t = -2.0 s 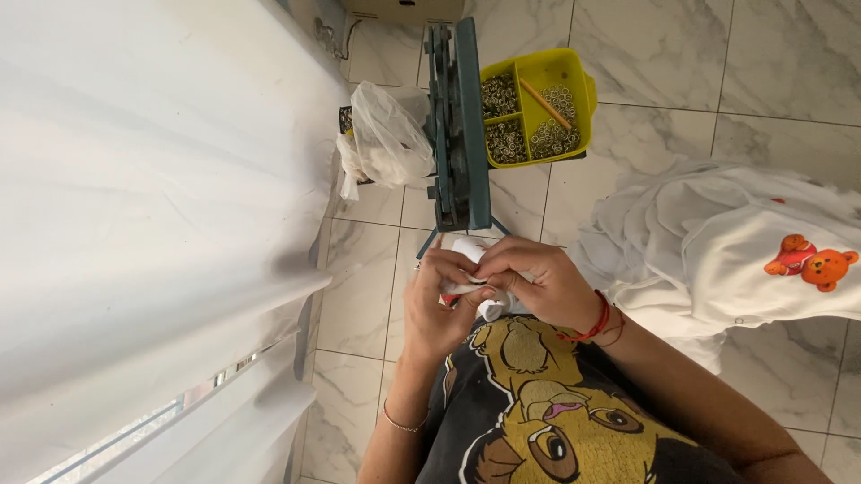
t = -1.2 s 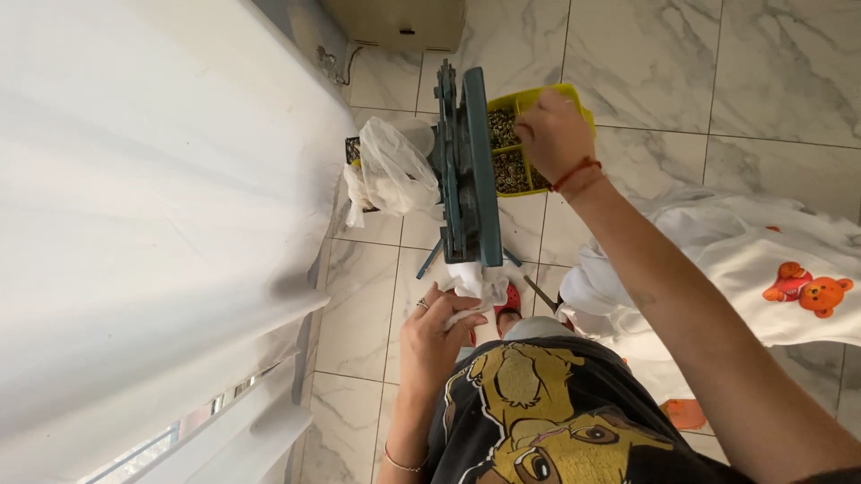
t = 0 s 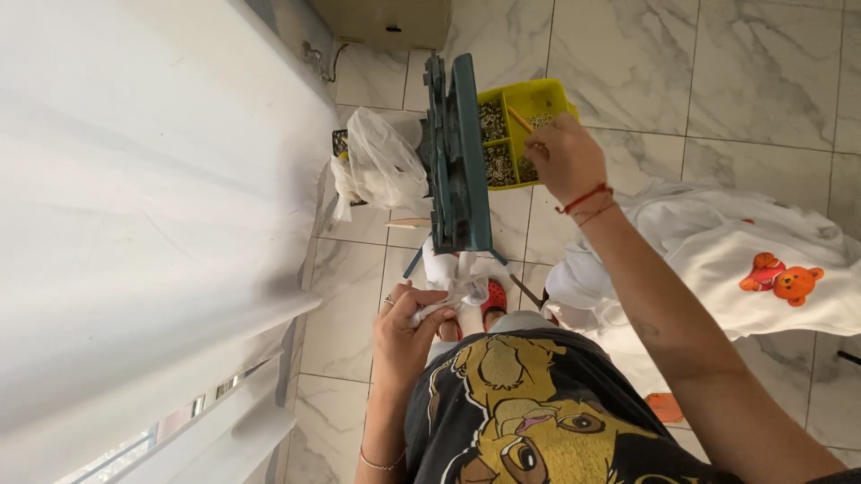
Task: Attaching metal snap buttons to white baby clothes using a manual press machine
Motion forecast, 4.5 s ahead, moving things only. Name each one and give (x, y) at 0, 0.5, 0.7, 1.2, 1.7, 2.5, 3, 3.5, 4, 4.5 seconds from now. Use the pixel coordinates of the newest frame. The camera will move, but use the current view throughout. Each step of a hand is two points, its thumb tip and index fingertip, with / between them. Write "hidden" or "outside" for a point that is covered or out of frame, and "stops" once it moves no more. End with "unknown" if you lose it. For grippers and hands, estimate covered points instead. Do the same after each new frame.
white baby garment with orange bear print: (453, 285) (445, 294) (444, 295) (438, 292) (430, 295) (422, 298) (468, 313) (470, 317) (482, 327) (498, 317)
left hand: (451, 308)/(442, 294) (450, 312)/(441, 299) (447, 315)/(436, 302) (445, 310)/(435, 299) (432, 309)/(421, 299) (380, 299)/(366, 298) (466, 316)/(465, 319) (472, 321)/(465, 316) (476, 318)/(472, 319) (496, 319)/(487, 319)
right hand: (526, 150)/(526, 144) (544, 149)/(542, 144) (539, 149)/(537, 145) (490, 206)/(493, 221) (452, 232)/(458, 225) (482, 309)/(475, 285) (494, 306)/(467, 294) (508, 310)/(501, 308) (516, 312)/(514, 317) (521, 294)/(509, 310)

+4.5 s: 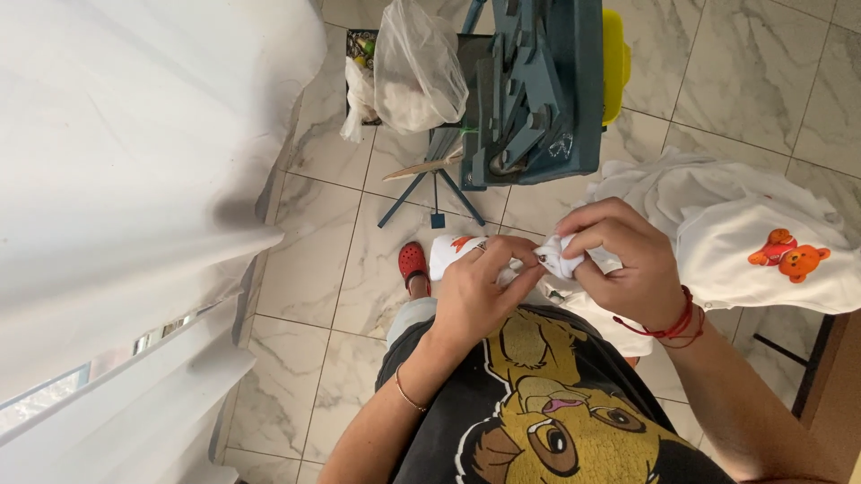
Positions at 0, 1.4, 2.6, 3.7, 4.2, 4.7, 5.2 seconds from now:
white baby garment with orange bear print: (545, 263) (544, 253) (541, 274) (476, 209) (473, 200) (474, 203) (492, 209)
left hand: (538, 266)/(531, 265) (543, 267)/(533, 259) (546, 284)/(538, 269) (465, 189)/(468, 194) (460, 175)/(460, 187) (462, 181)/(460, 190) (481, 203)/(477, 205)
right hand: (573, 242)/(563, 256) (576, 260)/(583, 260) (595, 278)/(620, 285) (483, 176)/(491, 173) (476, 174)/(486, 174) (521, 201)/(533, 217) (510, 219)/(500, 185)

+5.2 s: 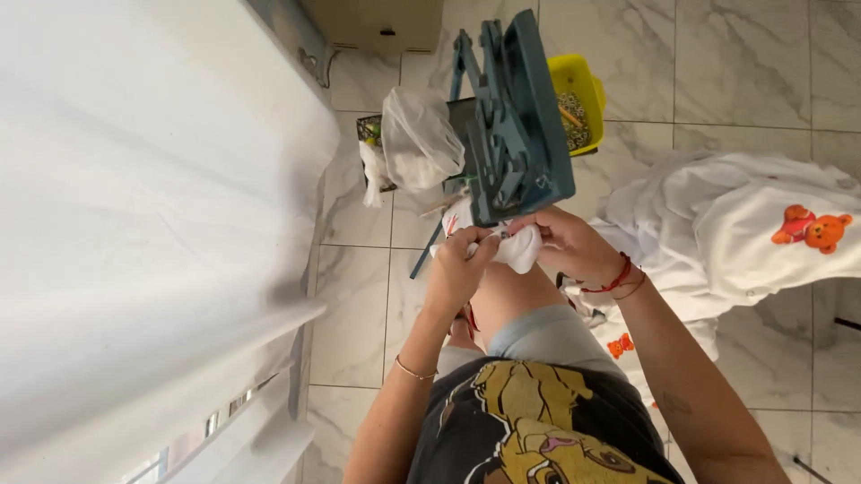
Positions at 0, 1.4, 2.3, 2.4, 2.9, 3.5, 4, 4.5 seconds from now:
white baby garment with orange bear print: (509, 246) (546, 249) (520, 253) (522, 254) (518, 259) (516, 259) (521, 254) (520, 251)
left hand: (497, 242)/(494, 245) (557, 258)/(541, 256) (520, 264)/(512, 270) (520, 264)/(512, 270) (521, 266)/(509, 266) (516, 265)/(504, 265) stops
right hand: (525, 251)/(511, 223) (562, 128)/(554, 132) (522, 86)/(532, 102) (507, 89)/(518, 100) (524, 99)/(532, 108) (523, 220)/(493, 208) (515, 203)/(493, 207) (496, 209)/(491, 196)

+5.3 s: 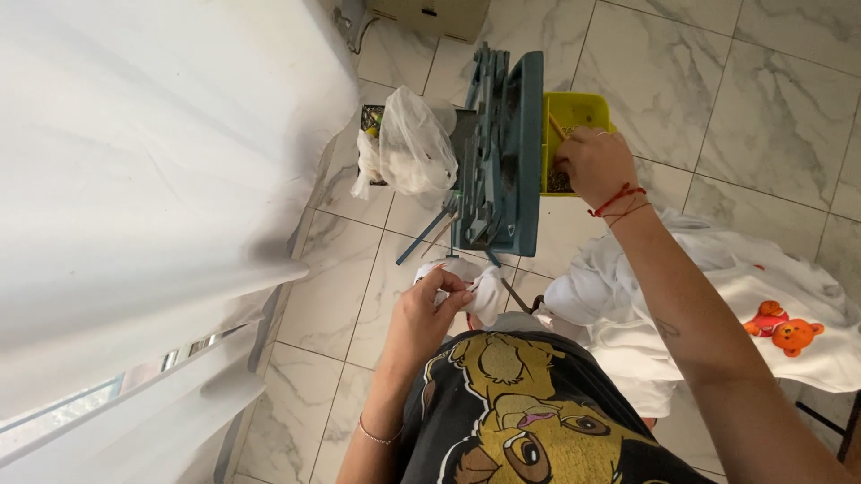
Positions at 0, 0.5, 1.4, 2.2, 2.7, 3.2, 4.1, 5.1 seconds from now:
white baby garment with orange bear print: (475, 286) (471, 297) (462, 311) (818, 397) (733, 339) (746, 342) (729, 342) (726, 338)
left hand: (471, 294)/(464, 290) (468, 301)/(457, 297) (458, 312)/(450, 310) (777, 348)/(802, 331) (686, 289)/(696, 287) (740, 307)/(747, 311) (734, 310)/(732, 307) (720, 308)/(690, 282)
right hand: (563, 160)/(562, 159) (494, 215)/(486, 211) (474, 235)/(477, 230) outside (805, 373)/(815, 370) (796, 337)/(785, 338) (770, 347)/(759, 349) (760, 361)/(785, 371)

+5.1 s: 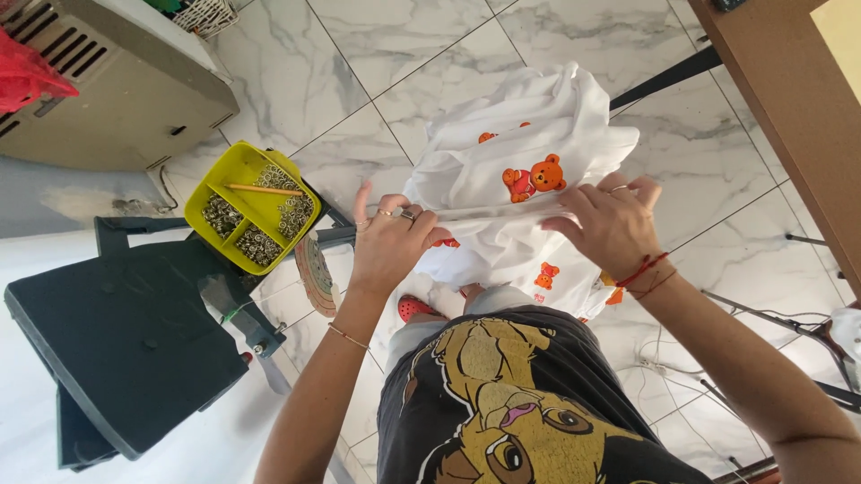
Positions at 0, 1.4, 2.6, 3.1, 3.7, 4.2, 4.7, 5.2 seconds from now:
white baby garment with orange bear print: (495, 235) (501, 223) (502, 222) (489, 225) (496, 225) (468, 240) (351, 349) (249, 435)
left hand: (454, 229)/(421, 228) (427, 221)/(406, 234) (426, 231)/(409, 234) (475, 211)/(463, 198) (491, 204)/(485, 201) (425, 236)/(425, 225) (325, 426)/(333, 412) (281, 446)/(281, 432)
right hand: (545, 217)/(571, 204) (580, 180)/(608, 184) (595, 179)/(605, 175) (514, 211)/(516, 197) (500, 202)/(510, 189) (503, 216)/(507, 209) (406, 321)/(401, 321) (297, 440)/(296, 443)

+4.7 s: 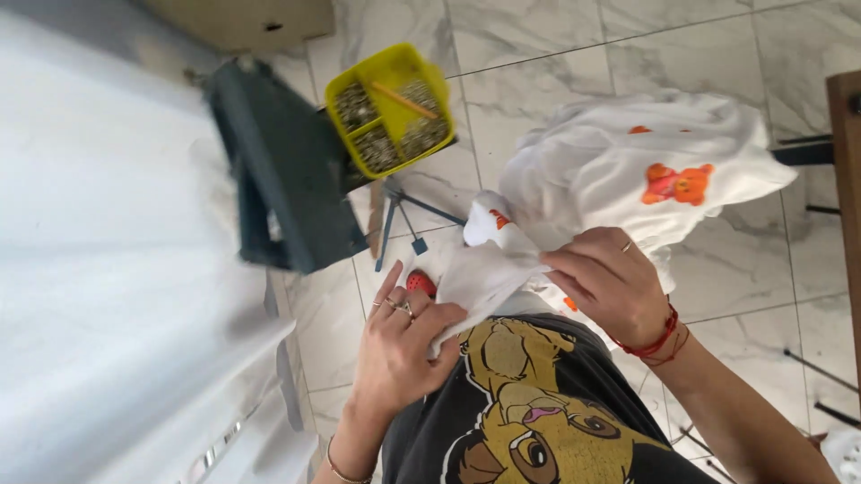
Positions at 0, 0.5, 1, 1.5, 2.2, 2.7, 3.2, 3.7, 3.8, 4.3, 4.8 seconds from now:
white baby garment with orange bear print: (490, 266) (367, 307) (358, 333) (357, 319) (347, 284) (339, 269) (353, 270) (328, 301) (340, 307) (356, 291) (370, 287)
left hand: (442, 327)/(458, 316) (398, 329)/(399, 316) (364, 343)/(371, 337) (357, 320)/(360, 316) (328, 257)/(333, 258) (331, 256)/(336, 254) (330, 255)/(336, 255) (335, 305)/(338, 297) (338, 312)/(342, 300) (360, 306)/(367, 296) (372, 304)/(366, 296)
right hand: (548, 261)/(547, 258) (426, 326)/(417, 330) (381, 334)/(375, 335) (360, 318)/(365, 315) (337, 242)/(329, 225) (339, 237)/(337, 228) (359, 234)/(359, 234) (356, 300)/(344, 302) (349, 305)/(343, 302) (367, 294)/(377, 295) (379, 247)/(375, 239)

